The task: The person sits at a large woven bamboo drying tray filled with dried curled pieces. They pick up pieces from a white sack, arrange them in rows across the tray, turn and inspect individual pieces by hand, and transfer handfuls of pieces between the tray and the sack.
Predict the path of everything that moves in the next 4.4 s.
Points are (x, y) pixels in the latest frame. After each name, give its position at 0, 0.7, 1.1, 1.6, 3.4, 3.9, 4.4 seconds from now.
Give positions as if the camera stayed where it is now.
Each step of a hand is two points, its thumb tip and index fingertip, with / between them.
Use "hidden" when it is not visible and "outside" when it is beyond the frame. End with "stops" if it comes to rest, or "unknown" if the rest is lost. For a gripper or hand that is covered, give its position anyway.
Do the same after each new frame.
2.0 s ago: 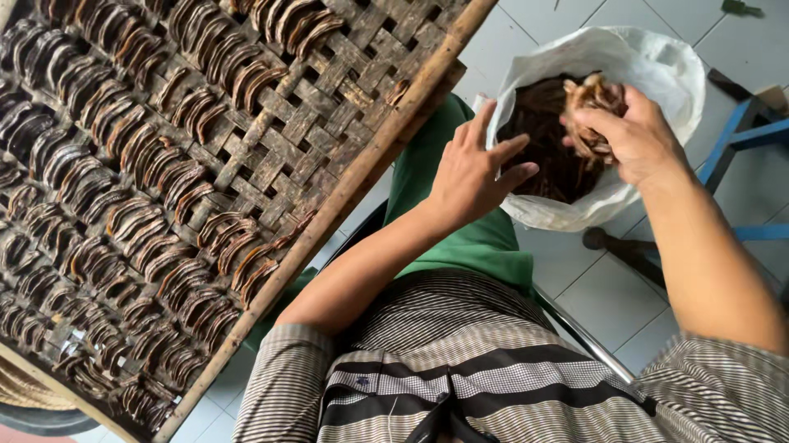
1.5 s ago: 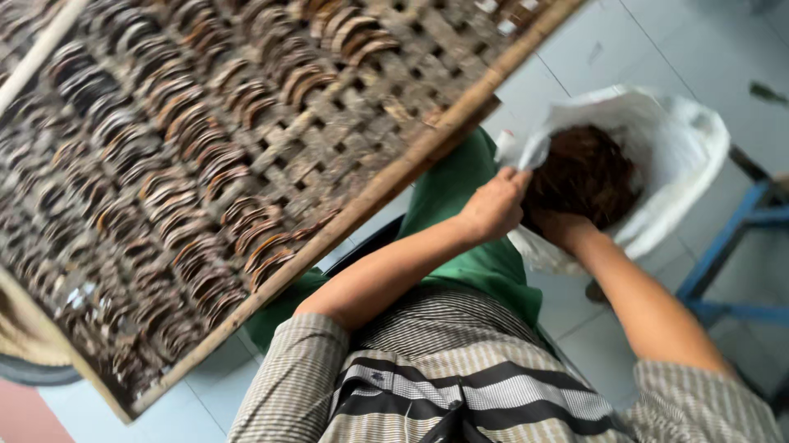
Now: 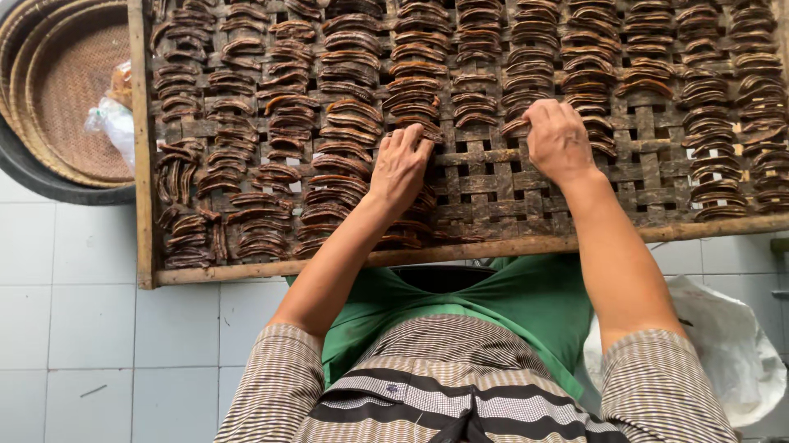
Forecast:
bunch of curved dried slices: (515, 124) (512, 112) (440, 174) hidden (499, 126) (498, 128) (507, 142)
left hand: (418, 158)/(427, 143) (431, 156)/(444, 144) (430, 162)/(437, 159) (420, 155)/(412, 137) unknown
right hand: (536, 122)/(530, 117) (526, 108)/(517, 102) (437, 187)/(437, 173) (525, 117)/(521, 97) (503, 138)/(498, 127) (501, 144)/(506, 127) (133, 205)/(116, 161)

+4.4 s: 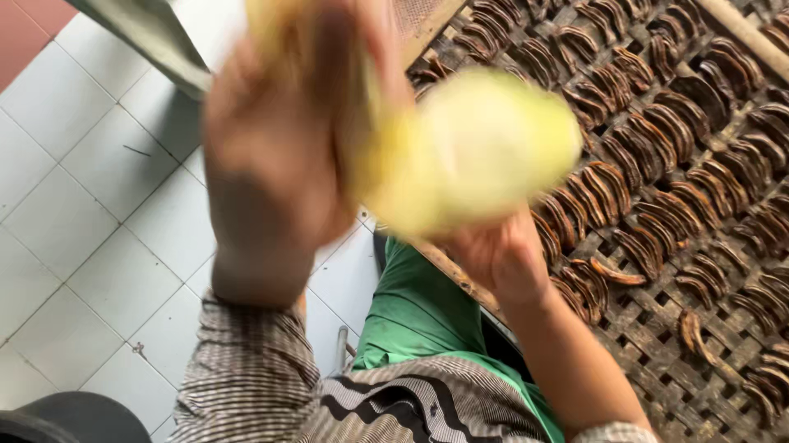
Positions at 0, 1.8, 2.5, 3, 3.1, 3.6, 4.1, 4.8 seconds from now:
pale yellow plastic bag: (462, 150) (415, 28) hidden hidden hidden hidden hidden hidden
bunch of curved dried slices: (693, 335) (693, 335) (693, 335) (693, 335) (693, 335) (693, 335) (717, 369) (644, 347)
bunch of dark dried slices: hidden hidden hidden hidden hidden hidden (641, 316) (593, 333)
left hand: (367, 107)/(375, 97) outside (606, 202)/(624, 195) (598, 205)/(611, 203) (594, 207)/(614, 207) (634, 309)/(650, 304) (647, 332)/(655, 323) (619, 333)/(612, 325)
right hand: (526, 244)/(474, 134) (674, 314)/(681, 309) (704, 286)/(706, 273) (631, 265)/(632, 263) (658, 284)/(663, 286) (736, 369)/(742, 364) (711, 378)/(716, 382) (648, 355)/(634, 344)

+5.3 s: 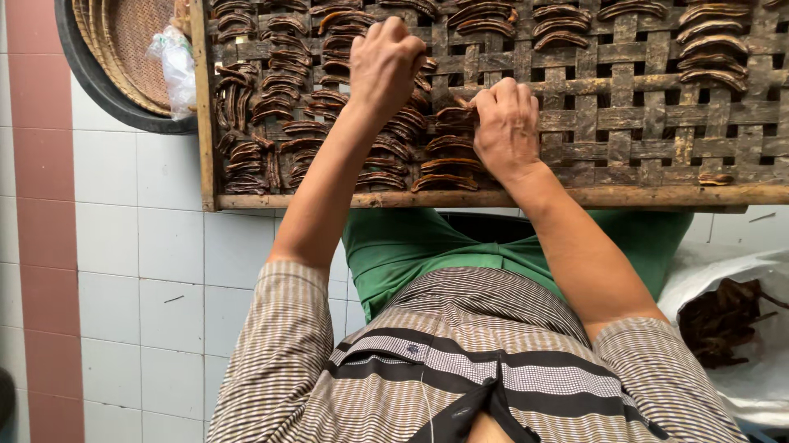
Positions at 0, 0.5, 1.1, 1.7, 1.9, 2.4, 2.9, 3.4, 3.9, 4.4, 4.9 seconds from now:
bunch of curved dried slices: (466, 106) (460, 121) (508, 112) (452, 103) (486, 95) (437, 140) (442, 144) (449, 147) (465, 147) (494, 167) (520, 222)
bunch of dark dried slices: (422, 62) (397, 32) (412, 78) (404, 133) (395, 139) (409, 109) (363, 108) (399, 156) (431, 170) (408, 170) (419, 238)
left hand: (418, 52)/(415, 53) (397, 36)/(397, 35) (395, 74)/(407, 61) (420, 118)/(422, 107) (393, 111)/(395, 104) (396, 95)/(410, 81) (357, 88)/(369, 75) (391, 146)/(410, 137) (419, 155)/(424, 144) (397, 151)/(402, 129) (435, 246)/(438, 205)
right hand: (487, 111)/(478, 105) (482, 126)/(465, 109) (481, 115)/(499, 96) (437, 106)/(434, 108) (472, 97)/(471, 97) (456, 143)/(447, 137) (449, 151)/(439, 130) (428, 160)/(432, 146) (438, 147)/(452, 141) (472, 174)/(485, 168) (517, 222)/(502, 204)

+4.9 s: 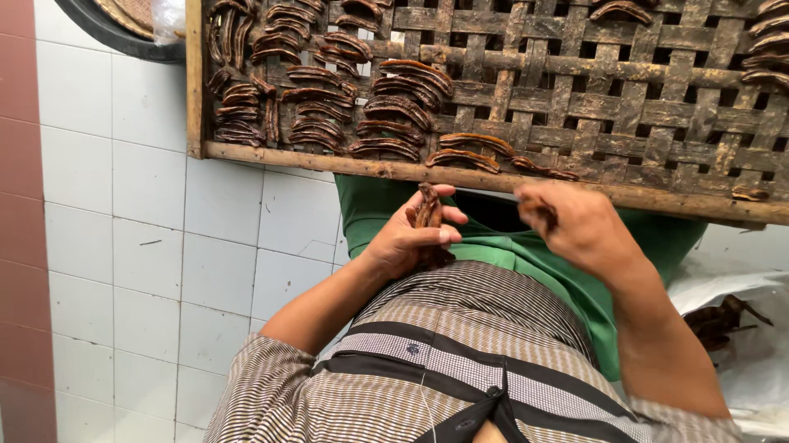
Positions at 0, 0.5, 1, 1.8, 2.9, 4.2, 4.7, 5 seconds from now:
bunch of curved dried slices: (540, 215) (447, 158) (580, 126) (614, 112) (474, 149) (554, 156) (650, 247) outside
bunch of dark dried slices: (428, 219) (438, 88) (389, 40) (510, 156) (324, 87) (383, 122) hidden hidden
left hand: (445, 230)/(452, 185) (429, 76)/(452, 54) (397, 37)/(408, 20) (518, 155)/(524, 132) (322, 65)/(314, 43) (398, 117)/(388, 91) (654, 200)/(652, 200) (777, 398)/outside
right hand: (536, 214)/(523, 194) (464, 154)/(462, 147) (568, 102)/(574, 108) (632, 87)/(627, 76) (469, 157)/(469, 138) (556, 151)/(541, 128) (632, 256)/(671, 212) (773, 360)/(776, 337)

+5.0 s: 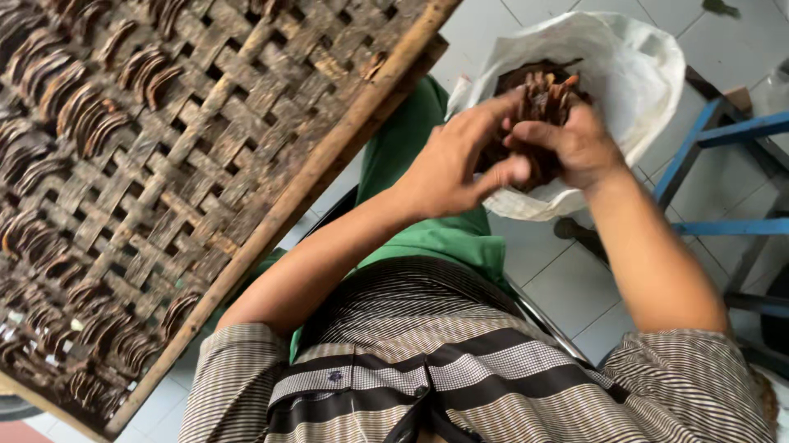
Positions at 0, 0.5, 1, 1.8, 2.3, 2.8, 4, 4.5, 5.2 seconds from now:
white woven sack: (573, 113) (572, 110) (297, 246) stops
handful of curved dried slices: hidden hidden hidden hidden (80, 287) (88, 293) (80, 334) (76, 339) (99, 282)
handful of dark dried slices: hidden hidden hidden hidden hidden hidden (94, 346) (77, 368) (77, 433)
left hand: (515, 174)/(511, 99) (485, 199)/(480, 200) (425, 186)/(443, 162) (82, 335)/(59, 321) (89, 338)/(75, 332) (91, 336)/(73, 331) (78, 341)/(76, 329) (55, 364)/(59, 354) (64, 421)/(59, 421)
right hand: (520, 130)/(517, 104) (528, 146)/(551, 122) (563, 133)/(578, 129) (173, 303)/(162, 306) (88, 279)/(60, 280) (97, 286)/(69, 284) (73, 338)/(72, 334) (65, 344)/(68, 337) (82, 284)/(86, 280)

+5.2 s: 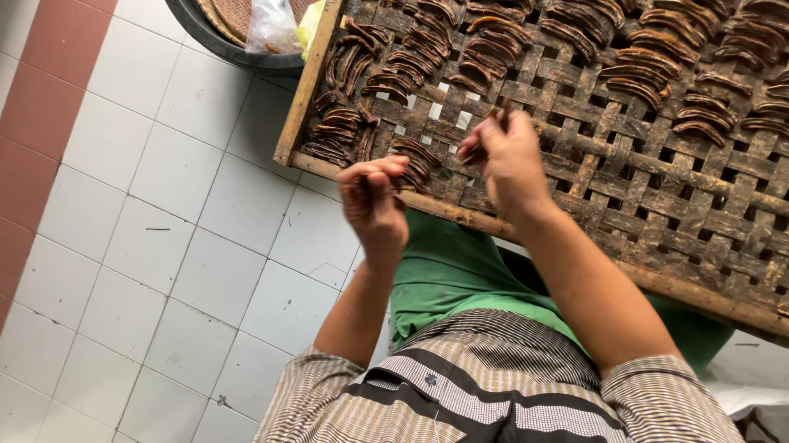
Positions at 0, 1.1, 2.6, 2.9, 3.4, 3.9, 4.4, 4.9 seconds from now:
handful of curved dried slices: (487, 133) (466, 74) (489, 17) (538, 6) (499, 29) (477, 51) (474, 71) (631, 178)
handful of dark dried slices: (374, 191) (416, 170) (435, 42) (421, 33) (432, 51) (406, 29) (414, 43) (547, 177)
left hand: (385, 175)/(382, 169) (410, 153)/(420, 144) (425, 24)/(441, 9) (415, 23)/(429, 12) (429, 32)/(438, 28) (420, 26)/(422, 14) (418, 49)/(422, 42) (582, 174)/(591, 156)
right hand: (483, 119)/(484, 119) (480, 76)/(469, 72) (513, 14)/(497, 7) (525, 17)/(532, 2) (511, 31)/(505, 23) (499, 32)/(492, 29) (478, 68)/(476, 57) (615, 180)/(627, 165)

